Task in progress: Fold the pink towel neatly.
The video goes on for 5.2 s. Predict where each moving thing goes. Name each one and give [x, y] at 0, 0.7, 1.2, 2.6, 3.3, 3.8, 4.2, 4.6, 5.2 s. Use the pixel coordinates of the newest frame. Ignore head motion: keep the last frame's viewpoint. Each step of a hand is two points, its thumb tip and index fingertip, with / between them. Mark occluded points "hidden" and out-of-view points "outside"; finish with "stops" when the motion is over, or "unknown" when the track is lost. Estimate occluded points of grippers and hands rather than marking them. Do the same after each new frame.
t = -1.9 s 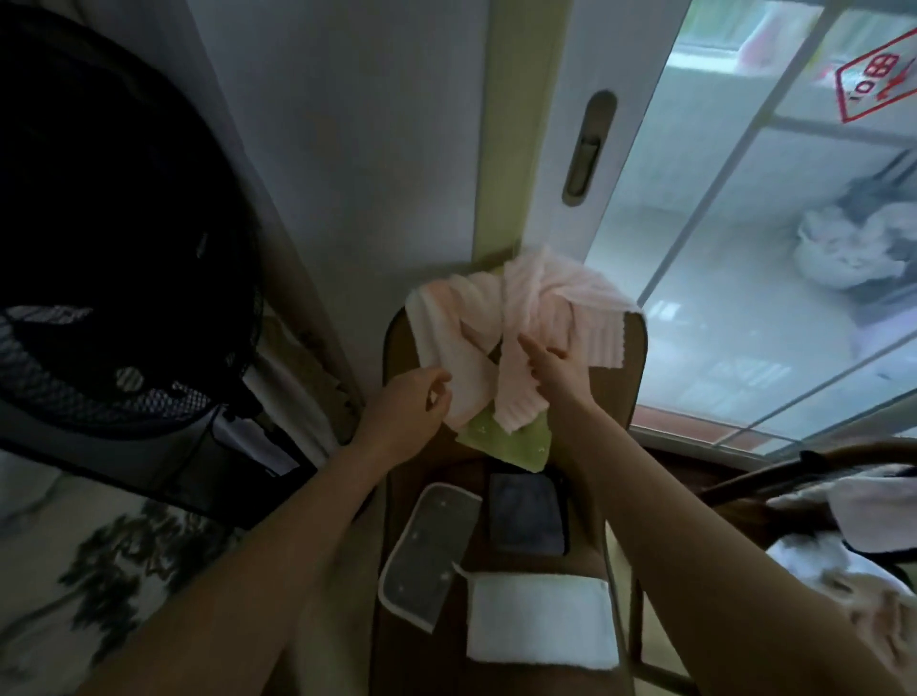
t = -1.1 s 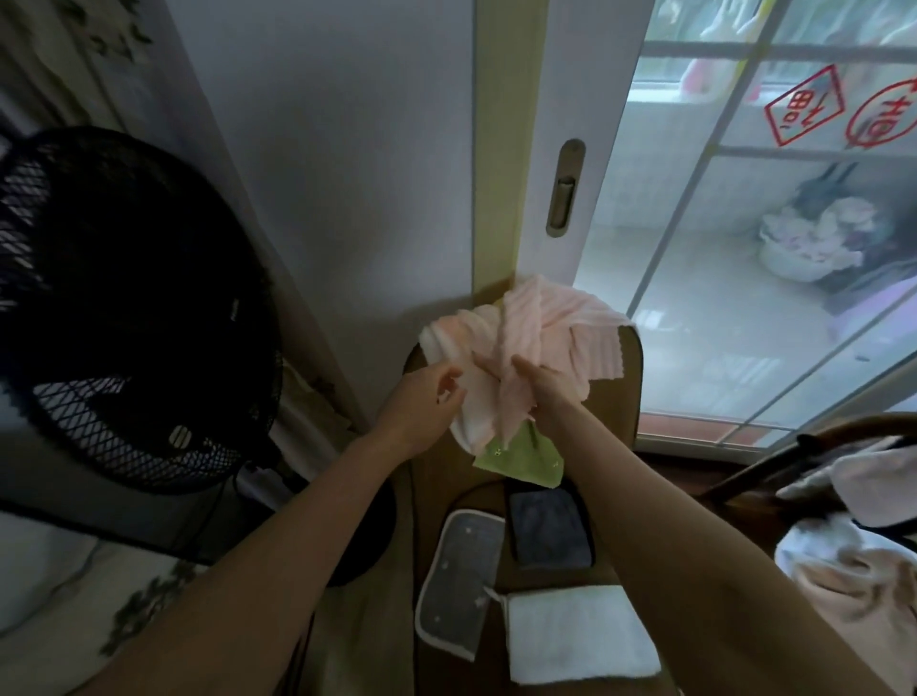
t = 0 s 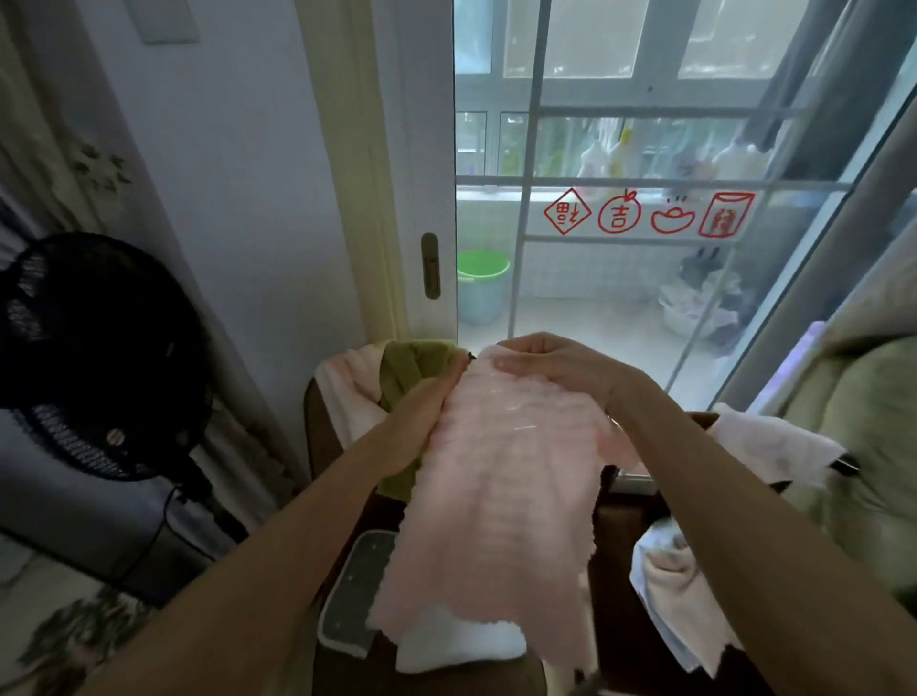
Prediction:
pink ribbed towel: [502, 495] [416, 608] [380, 688] outside outside outside outside outside outside
left hand: [475, 356]/[498, 388] [340, 565]/[304, 607] [357, 592]/[375, 590] [306, 621]/[322, 617] [293, 632]/[313, 646] [243, 661]/[251, 646] [332, 638]/[334, 638] [342, 639]/[340, 622] [337, 638]/[334, 623]
right hand: [495, 364]/[479, 375] [520, 530]/[530, 551] [389, 601]/[392, 608] [386, 630]/[388, 614] [389, 676]/[395, 664] [454, 606]/[454, 607] [372, 645]/[378, 638] [349, 642]/[355, 630] [341, 626]/[343, 617]

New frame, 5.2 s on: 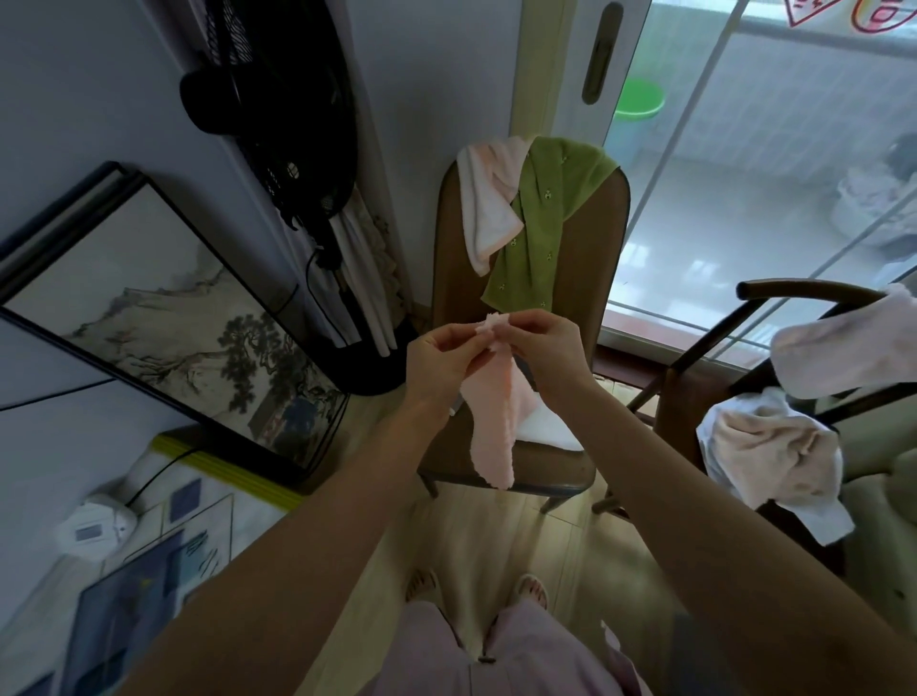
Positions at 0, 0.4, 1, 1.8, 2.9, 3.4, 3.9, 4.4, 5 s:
pink ribbed towel: [493, 402] [485, 393] [500, 394] [474, 357] [470, 349] [459, 343] [471, 329] [471, 341] [470, 381]
left hand: [489, 336]/[487, 327] [474, 320]/[475, 316] [491, 322]/[492, 315] [506, 258]/[501, 264] [464, 222]/[470, 241] [448, 219]/[448, 233] [418, 244]/[421, 254] [424, 255]/[432, 262] [475, 279]/[474, 310]
right hand: [493, 329]/[495, 324] [503, 323]/[506, 315] [500, 319]/[497, 311] [498, 285]/[501, 286] [506, 324]/[499, 347] [499, 309]/[486, 307] [517, 293]/[520, 300] [506, 294]/[507, 302] [503, 328]/[506, 327]

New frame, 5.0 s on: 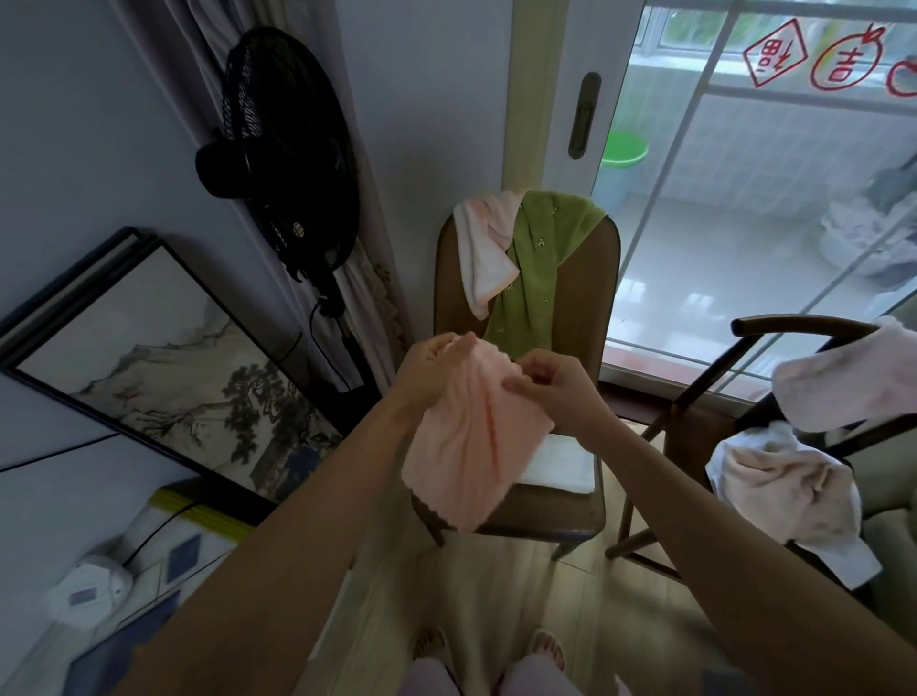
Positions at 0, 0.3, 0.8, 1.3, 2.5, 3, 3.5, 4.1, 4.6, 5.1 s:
pink ribbed towel: [473, 433] [474, 382] [476, 385] [467, 398] [481, 393] [489, 389] [478, 380] [491, 391] stops
left hand: [474, 333]/[475, 363] [446, 307]/[465, 320] [446, 293]/[469, 310] [485, 300]/[489, 321] [470, 307]/[470, 328] [482, 302]/[487, 321] [475, 300]/[467, 329] [479, 302]/[456, 339] [493, 330]/[474, 342] [479, 317]/[479, 328]
right hand: [503, 379]/[506, 379] [480, 376]/[484, 363] [515, 365]/[509, 374] [478, 374]/[498, 369] [541, 359]/[534, 356] [550, 371]/[524, 371] [516, 386]/[532, 393] [553, 331]/[564, 344] [547, 359]/[554, 359] [548, 389]/[547, 388]

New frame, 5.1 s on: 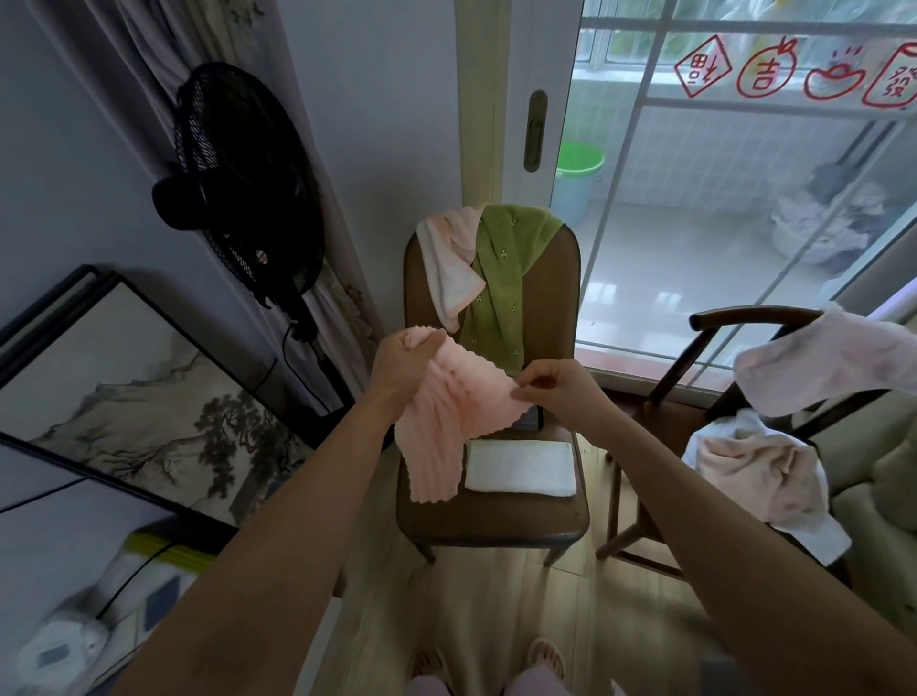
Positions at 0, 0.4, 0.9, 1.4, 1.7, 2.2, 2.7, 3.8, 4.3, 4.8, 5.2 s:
pink ribbed towel: [451, 402] [449, 398] [445, 389] [445, 387] [451, 404] [474, 413] [482, 411] [469, 441] [488, 344] [492, 448] [488, 470]
left hand: [440, 329]/[442, 340] [430, 327]/[430, 340] [431, 319]/[434, 330] [426, 326]/[431, 334] [443, 319]/[440, 344] [482, 354]/[468, 349] [474, 365]/[466, 359] [412, 408]/[409, 408] [438, 330]/[434, 339] [453, 454]/[453, 455] [448, 469]/[448, 472]
right hand: [512, 394]/[511, 394] [511, 373]/[517, 376] [499, 393]/[499, 389] [510, 366]/[513, 369] [507, 362]/[521, 370] [542, 332]/[527, 353] [540, 349]/[545, 358] [538, 407]/[535, 416] [549, 328]/[543, 331] [548, 448]/[541, 453] [547, 473]/[540, 480]

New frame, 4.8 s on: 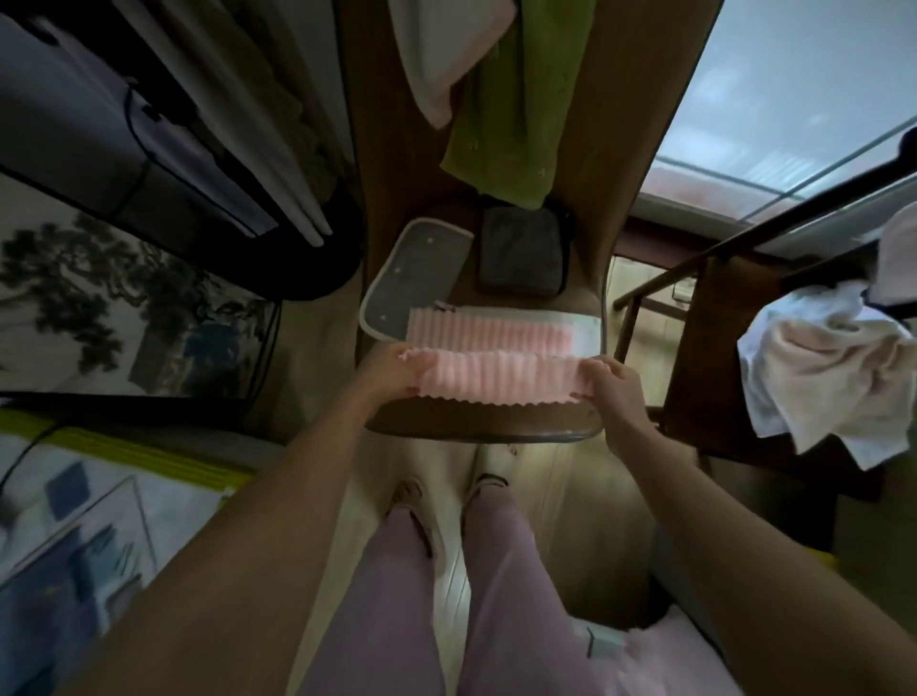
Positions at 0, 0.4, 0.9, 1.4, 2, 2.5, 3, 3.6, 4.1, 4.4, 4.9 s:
pink ribbed towel: [494, 359] [483, 378] [488, 371] [491, 364] [484, 361] [479, 359] [474, 358] [491, 363] [491, 358] [493, 357] [487, 352]
left hand: [434, 367]/[434, 363] [424, 372]/[425, 372] [434, 328]/[430, 329] [436, 319]/[431, 331] [427, 323]/[419, 318] [428, 316]/[436, 326] [413, 312]/[411, 297] [491, 357]/[488, 322] [516, 358]/[512, 327] [502, 323]/[509, 317] [473, 304]/[486, 313]
right hand: [581, 367]/[568, 372] [568, 390]/[556, 397] [560, 346]/[550, 350] [555, 339]/[555, 340] [470, 349]/[473, 317] [459, 354]/[465, 317] [476, 342]/[484, 308] [563, 356]/[586, 337] [564, 360]/[575, 355] [548, 351]/[548, 351] [524, 337]/[532, 332]

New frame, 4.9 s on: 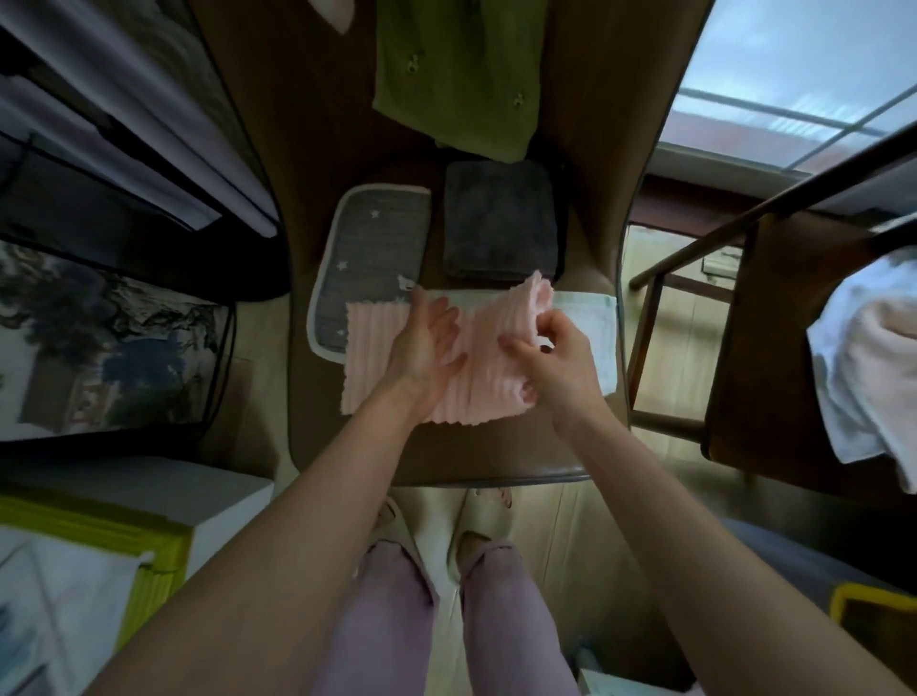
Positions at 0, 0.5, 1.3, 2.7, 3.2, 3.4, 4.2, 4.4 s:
pink ribbed towel: [451, 359] [389, 356] [384, 368] [405, 368] [424, 320] [426, 319] [450, 284] [451, 327]
left hand: [424, 290]/[451, 299] [299, 285]/[354, 315] [355, 281]/[357, 299] [359, 266]/[378, 299] [361, 284]/[370, 310] [397, 294]/[393, 316] [413, 270]/[418, 265] [420, 307]/[413, 304]
right hand: [504, 335]/[516, 325] [345, 357]/[356, 328] [418, 327]/[421, 310] [433, 328]/[456, 340] [456, 318]/[478, 281] [442, 390]/[449, 332] [507, 355]/[478, 300] [496, 388]/[480, 345]

